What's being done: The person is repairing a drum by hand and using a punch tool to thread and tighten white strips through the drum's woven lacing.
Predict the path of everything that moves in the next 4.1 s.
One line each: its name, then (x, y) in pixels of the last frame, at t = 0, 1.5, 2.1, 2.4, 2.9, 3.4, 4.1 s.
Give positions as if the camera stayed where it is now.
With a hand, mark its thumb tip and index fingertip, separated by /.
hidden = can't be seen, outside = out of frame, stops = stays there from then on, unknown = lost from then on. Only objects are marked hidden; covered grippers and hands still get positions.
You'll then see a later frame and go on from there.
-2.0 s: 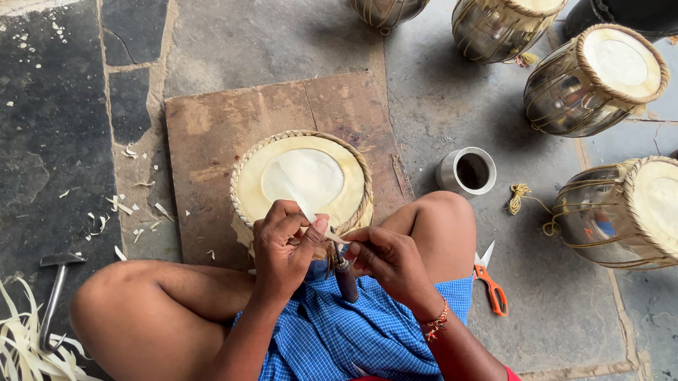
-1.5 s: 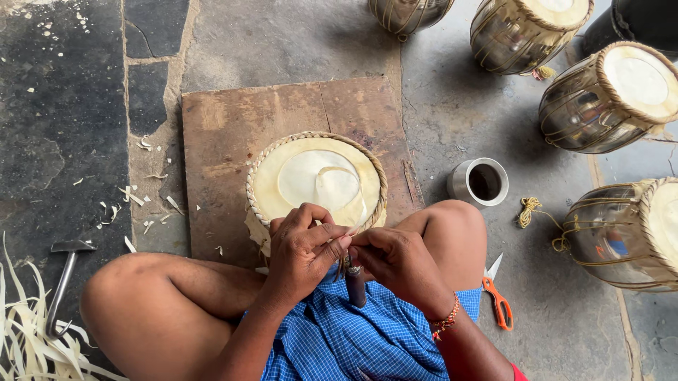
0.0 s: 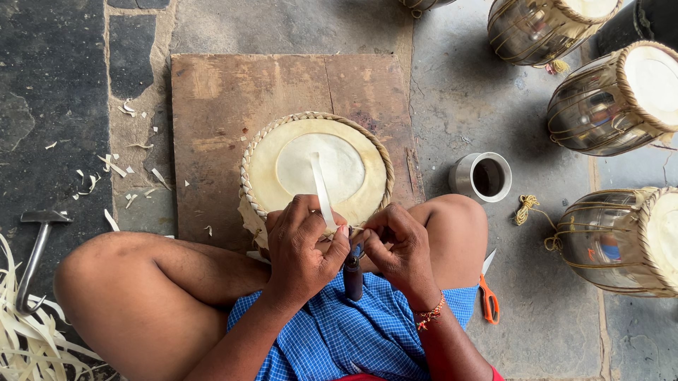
drum with cream head and braided rim: (317, 178) (313, 173) (308, 173) (308, 167) (317, 177) (319, 177) (332, 180)
awl with dark wooden handle: (353, 275) (353, 275) (353, 275) (353, 275) (353, 275) (353, 275) (361, 293)
white lacing strip: (323, 196) (344, 138) (341, 125) (367, 136) (374, 285) (390, 301) (415, 298)
left hand: (347, 230)/(339, 223) (334, 204)/(345, 190) (341, 199)/(347, 184) (339, 198)/(351, 185) (344, 213)/(344, 211) (346, 222)/(347, 207) (346, 217)/(346, 201)
right hand: (368, 234)/(370, 233) (355, 239)/(355, 228) (349, 215)/(359, 210) (349, 221)/(359, 218) (367, 248)/(376, 246) (360, 244)/(375, 244) (381, 278)/(378, 280)

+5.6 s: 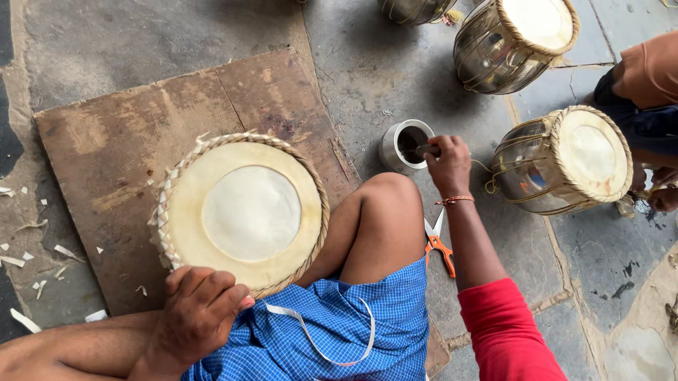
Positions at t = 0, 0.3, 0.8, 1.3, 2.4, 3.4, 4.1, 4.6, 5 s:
drum with cream head and braided rim: (244, 217) (218, 219) (220, 212) (206, 201) (207, 213) (235, 210) stops
awl with dark wooden handle: (427, 150) (441, 137) (375, 163) (213, 192) (216, 259) (233, 237) stops
white lacing strip: hidden hidden hidden hidden hidden hidden outside outside (272, 259)
left hand: (251, 301)/(246, 293) (256, 301)/(252, 295) (218, 265)/(214, 249) (208, 257)/(203, 239) (226, 271)/(219, 268) outside outside outside (271, 362)/(245, 366)
right hand: (426, 156)/(432, 140) (436, 145)/(453, 115) (431, 151)/(407, 136) (221, 151)/(226, 145) (208, 195)/(209, 212) (365, 184)/(361, 187) (362, 185)/(361, 188) outside (256, 321)/(244, 323)

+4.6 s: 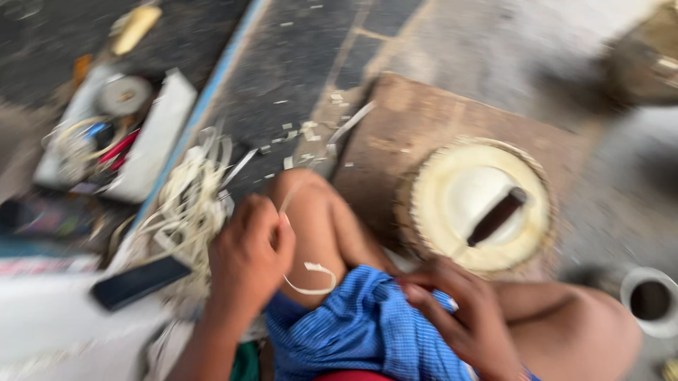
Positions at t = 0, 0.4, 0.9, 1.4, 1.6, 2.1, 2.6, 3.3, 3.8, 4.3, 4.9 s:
awl with dark wooden handle: (495, 219) (495, 219) (495, 219) (495, 219) (495, 219) (495, 219) (495, 219) (495, 219) (495, 219) (495, 219) (476, 196)
white lacing strip: (288, 206) (531, 241) (677, 342) (631, 323) (673, 316) (536, 287) (497, 303) (491, 247) (456, 272) (327, 299) (316, 276)
left hand: (283, 218)/(272, 222) (479, 301)/(470, 285) (407, 285)/(405, 263) (401, 290)/(401, 274) (433, 296)/(431, 283) (562, 249)/(559, 247) (523, 273)/(513, 268) (439, 259)/(434, 254) (454, 241)/(454, 212) (447, 279)/(442, 278) (431, 254)/(432, 250)
right hand: (412, 294)/(407, 283) (491, 268)/(470, 263) outside/(666, 333) (618, 288)/(616, 285) (674, 322)/(673, 311) (518, 341)/(533, 317) (533, 256)/(537, 262) (597, 230)/(581, 237) (501, 296)/(504, 300) (477, 282)/(487, 292) (481, 158)/(489, 142)

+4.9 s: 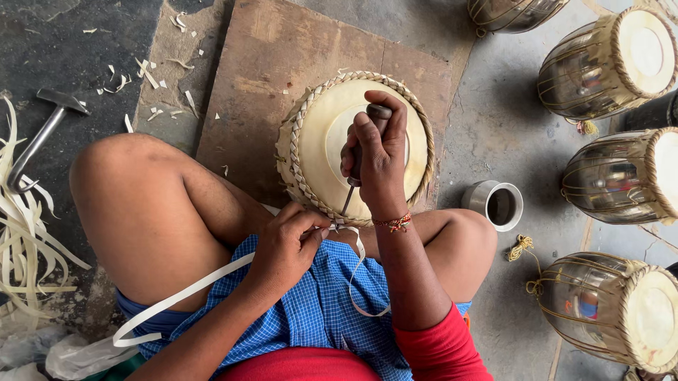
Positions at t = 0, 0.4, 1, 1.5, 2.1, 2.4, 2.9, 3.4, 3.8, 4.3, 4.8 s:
drum with cream head and braided rim: (344, 150) (344, 150) (344, 150) (344, 150) (351, 135) (360, 138) (372, 159) (372, 159) (372, 156) (374, 143) (374, 136)
awl with dark wooden handle: (360, 161) (361, 151) (355, 148) (368, 149) (426, 112) (536, 74) (410, 278) stops
white lacing strip: (185, 292) (173, 293) (163, 281) (174, 282) (215, 275) (232, 266) (327, 249) (325, 245) (342, 236) (419, 178) (410, 216)
left hand: (324, 229)/(324, 225) (322, 223)/(320, 220) (331, 224)/(326, 222) (329, 216)/(328, 201) (344, 215)/(362, 210) (341, 216)/(360, 208) (327, 245)/(326, 209) (313, 261)/(304, 258) (332, 261)/(325, 255) (341, 227)/(336, 222) (346, 223)/(333, 223)
right hand: (361, 116)/(367, 95) (368, 101)/(368, 85) (365, 102)/(368, 86) (381, 103)/(379, 83) (443, 72)/(467, 27) (488, 106)/(528, 91) (359, 286)/(356, 269) (336, 229)/(353, 223) (350, 223)/(356, 213) (405, 171)/(395, 174) (370, 166)/(372, 169)

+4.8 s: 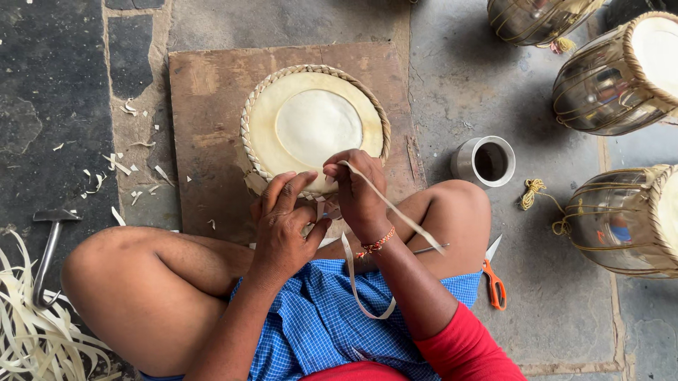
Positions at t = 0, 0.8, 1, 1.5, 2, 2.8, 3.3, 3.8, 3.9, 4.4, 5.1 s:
drum with cream head and braided rim: (315, 138) (312, 135) (311, 133) (317, 131) (313, 133) (310, 134) (312, 134) (306, 133) (317, 127) (324, 158) (359, 163)
white lacing strip: (381, 198) (381, 154) (382, 158) (349, 137) (334, 136) (320, 102) (319, 90) (279, 89) (264, 103) (312, 112) (371, 125)
left hand: (326, 224)/(313, 229) (327, 235)/(327, 231) (324, 223)/(315, 223) (327, 206)/(314, 212) (331, 212)/(319, 211) (326, 205)/(318, 208) (329, 206)/(316, 213) (334, 184)/(328, 183) (339, 186)/(331, 186) (337, 222)/(327, 201) outside
right hand: (328, 165)/(330, 167) (313, 167)/(324, 163) (313, 172)/(324, 167) (323, 183)/(330, 168) (324, 168)/(336, 154) (327, 149)/(343, 157) (334, 146)/(344, 152) (336, 150)/(342, 153) (343, 150)/(351, 160) (355, 182)/(359, 186) (366, 180)/(375, 185)

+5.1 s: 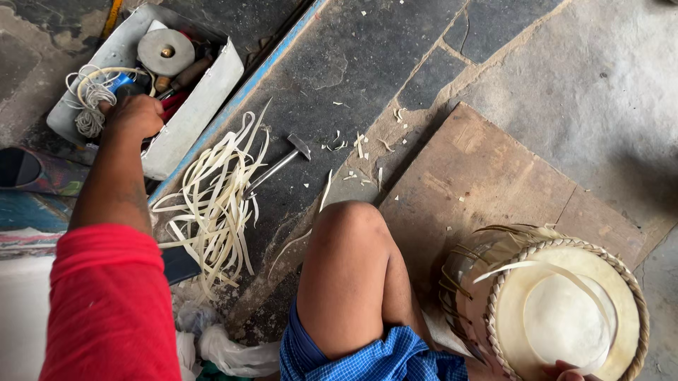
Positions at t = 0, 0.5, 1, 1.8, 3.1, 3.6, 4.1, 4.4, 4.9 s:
drum with cream head and braided rim: (553, 310) (542, 300) (417, 234) (417, 234) (484, 267) (483, 286) (488, 286) (479, 282) (474, 269)
awl with dark wooden handle: outside outside outside outside outside outside outside (631, 328) (614, 339)
white lacing strip: (567, 275) (572, 271) (514, 240) stops
red-handled pliers: (167, 104) (117, 31) outside outside outside outside hidden hidden hidden
left hand: (162, 117)/(162, 110) (71, 46)/(90, 62) outside (534, 361)/(535, 350) outside/(534, 371) (549, 371)/(543, 348) (551, 345)/(551, 324) (553, 330)/(559, 312) (562, 342)/(559, 327)
right hand: (566, 339)/(550, 340) (594, 359)/(584, 340) outside/(608, 363) outside outside outside outside outside/(672, 288) (675, 285)/(649, 294)

